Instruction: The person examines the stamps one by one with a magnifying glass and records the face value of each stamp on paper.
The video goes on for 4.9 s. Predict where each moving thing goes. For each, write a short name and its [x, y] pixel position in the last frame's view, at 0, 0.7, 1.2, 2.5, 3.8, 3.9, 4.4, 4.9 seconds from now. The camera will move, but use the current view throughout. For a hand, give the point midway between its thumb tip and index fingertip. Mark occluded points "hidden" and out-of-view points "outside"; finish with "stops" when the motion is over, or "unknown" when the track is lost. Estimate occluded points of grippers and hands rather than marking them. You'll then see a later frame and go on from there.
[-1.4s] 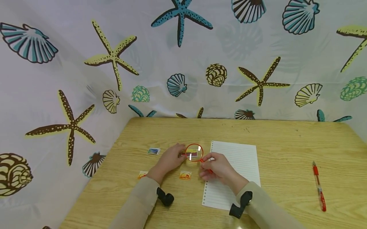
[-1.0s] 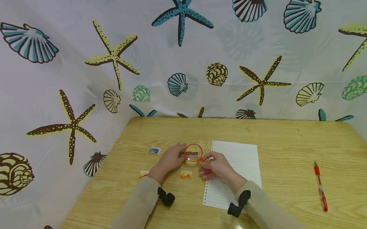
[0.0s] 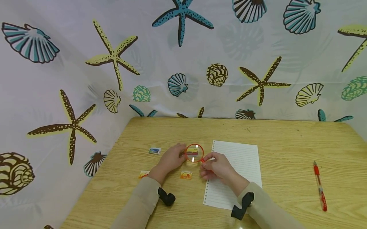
red magnifying glass: [200, 159] [217, 166] [232, 165] [283, 166] [288, 169] stops
left hand: [178, 148] [180, 148] [182, 147] [204, 169] unknown
right hand: [192, 158] [207, 164] [221, 164] [263, 164] [271, 164] [271, 164] [274, 164] [292, 161]

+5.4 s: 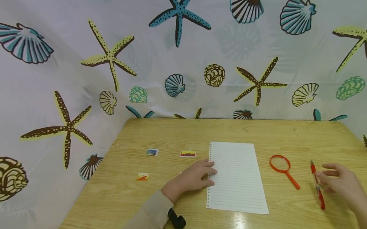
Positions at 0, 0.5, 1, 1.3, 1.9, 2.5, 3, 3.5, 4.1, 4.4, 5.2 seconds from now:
red pen: [318, 185] [318, 185] [318, 184] [320, 184] [314, 180] hidden [272, 179] [267, 170] [277, 162] [270, 162] [262, 159]
right hand: [295, 162] [291, 164] [286, 167] [289, 166] [288, 160] [266, 156] [251, 160] [250, 155] [246, 157] [239, 158] [235, 155]

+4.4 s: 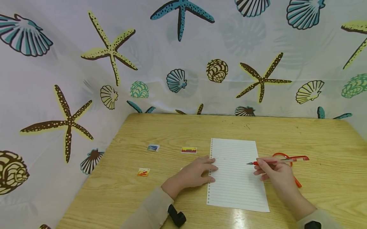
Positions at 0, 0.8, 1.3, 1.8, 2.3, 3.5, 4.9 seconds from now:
red pen: [278, 161] [268, 158] [263, 160] [262, 161] [263, 160] [266, 156] [263, 165]
right hand: [240, 155] [236, 152] [233, 154] [234, 154] [235, 154] [232, 147] [243, 148]

